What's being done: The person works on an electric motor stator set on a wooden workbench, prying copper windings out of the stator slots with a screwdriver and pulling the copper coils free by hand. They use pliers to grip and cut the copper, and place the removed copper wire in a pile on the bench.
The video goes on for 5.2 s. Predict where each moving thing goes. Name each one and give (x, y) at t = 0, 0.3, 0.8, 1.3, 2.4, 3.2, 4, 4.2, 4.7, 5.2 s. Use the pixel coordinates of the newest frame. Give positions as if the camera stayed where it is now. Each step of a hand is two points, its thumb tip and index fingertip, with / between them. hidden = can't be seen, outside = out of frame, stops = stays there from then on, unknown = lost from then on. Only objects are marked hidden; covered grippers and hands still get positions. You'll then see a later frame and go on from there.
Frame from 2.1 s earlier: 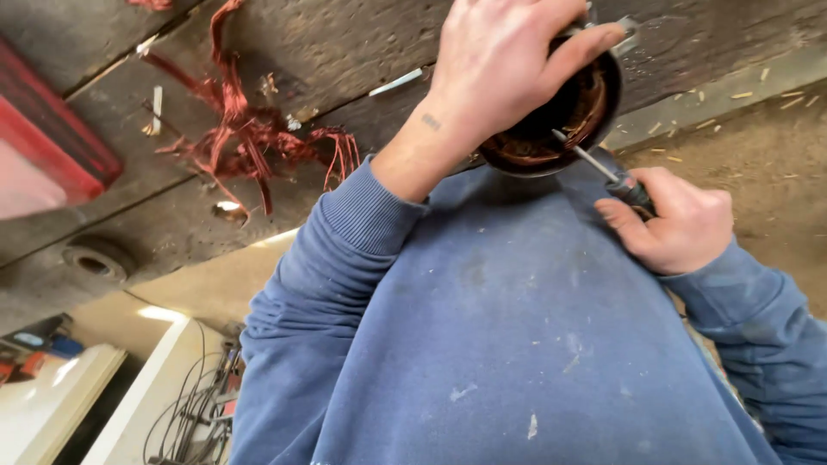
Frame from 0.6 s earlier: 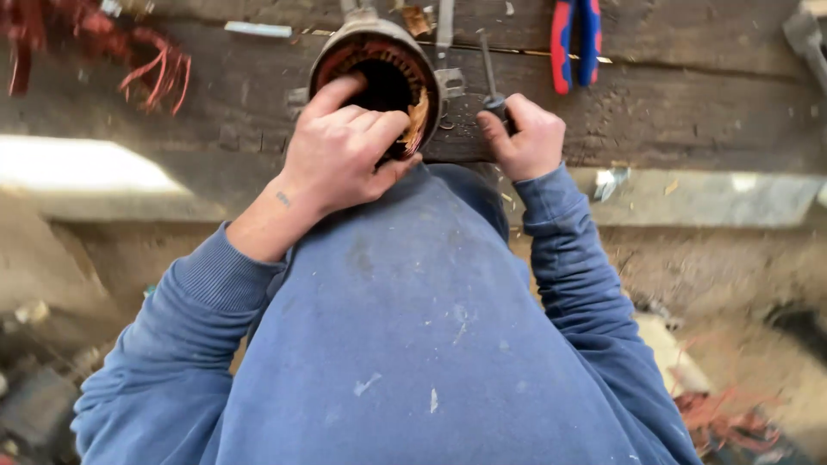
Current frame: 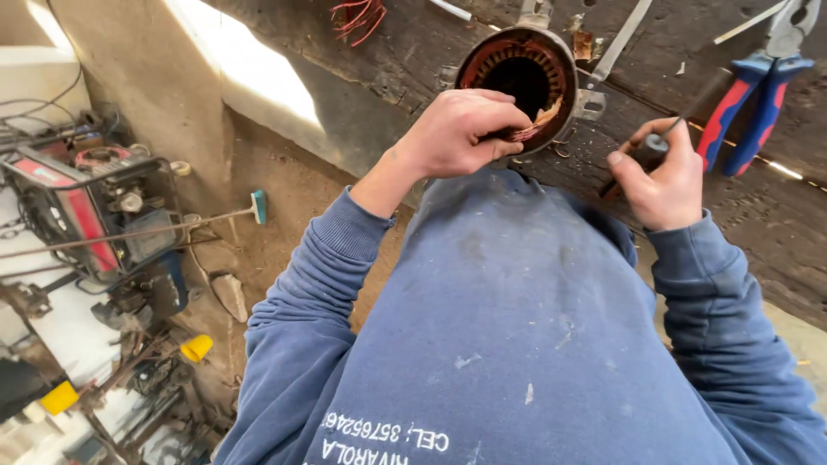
round motor stator: (519, 88) (502, 93) (509, 91) (540, 85) (521, 105) (582, 89) (573, 113) (582, 98) (578, 99) (562, 98)
black-handled screwdriver: (653, 149) (637, 111) (667, 93) (701, 74) stops
red and blue pliers: (765, 78) (765, 78) (765, 78) (765, 78) (765, 78) (765, 78) outside outside (725, 117) (691, 121)
small bundle of copper wire strands: hidden hidden hidden hidden hidden hidden (565, 66) (552, 88) (567, 70) (547, 82)
left hand: (519, 149)/(522, 128) (490, 148)/(522, 107) (501, 152)/(523, 68) (520, 149)/(530, 92) (556, 172)/(575, 62) (613, 164)/(652, 68) (636, 78)/(645, 70) (627, 83)/(608, 68) (633, 60)/(615, 68) (619, 65)/(586, 74)
right hand: (615, 155)/(637, 142) (612, 148)/(640, 117) (520, 148)/(540, 131) (495, 145)/(541, 133) (555, 175)/(566, 176) outside outside outside (755, 155)/(787, 75) (748, 127)/(753, 88)

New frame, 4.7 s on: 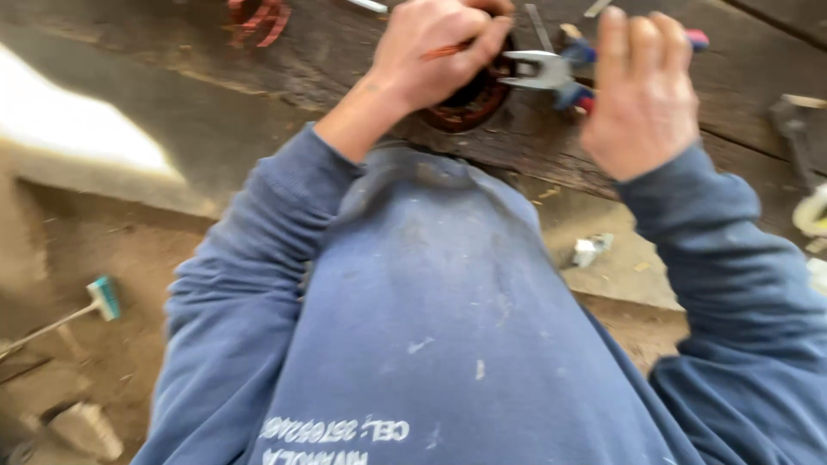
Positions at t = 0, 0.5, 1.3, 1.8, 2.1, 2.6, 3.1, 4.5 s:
round motor stator: (463, 78) (449, 78) (446, 94) (441, 68) (435, 67) (441, 87) (467, 90) (478, 83)
red and blue pliers: (581, 71) (561, 79) (547, 127) (542, 134) (543, 140) (542, 125) (558, 135) (531, 129)
small bundle of copper wire strands: (446, 52) (432, 66) (455, 104) (444, 109) (454, 115) (439, 112) (445, 112) (437, 111)
left hand: (501, 32)/(486, 45) (492, 37)/(463, 54) (510, 76)/(472, 67) (505, 81)/(473, 67) (506, 91)/(474, 73) (503, 92)/(480, 72) (510, 105)/(482, 81) (498, 107)/(476, 88)
right hand: (608, 99)/(615, 29) (601, 75)/(597, 41) (593, 150)/(600, 134) (571, 155)/(565, 128) (558, 147)/(531, 133) (562, 157)/(543, 98) (584, 139)/(586, 97) (553, 143)/(568, 86)

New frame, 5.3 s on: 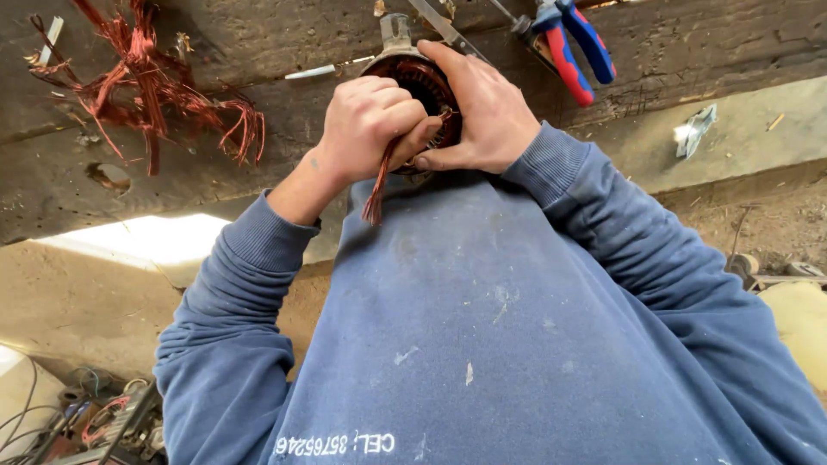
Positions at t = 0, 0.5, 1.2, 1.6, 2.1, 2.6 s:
round motor stator: (410, 110) (414, 99) (425, 103) (416, 111) (423, 119) (405, 153)
small bundle of copper wire strands: (382, 174) (383, 169) (393, 165) (421, 196) (483, 201) (569, 208)
left hand: (439, 124)/(408, 129) (441, 126)/(409, 136) (445, 135)/(417, 133) (451, 170)/(405, 77) (474, 133)/(488, 70) (443, 208)/(420, 127)
right hand: (422, 162)/(429, 46) (434, 153)/(438, 45) (437, 152)/(440, 54) (431, 176)/(437, 157) (423, 221)/(445, 214) (676, 188)/(621, 202)

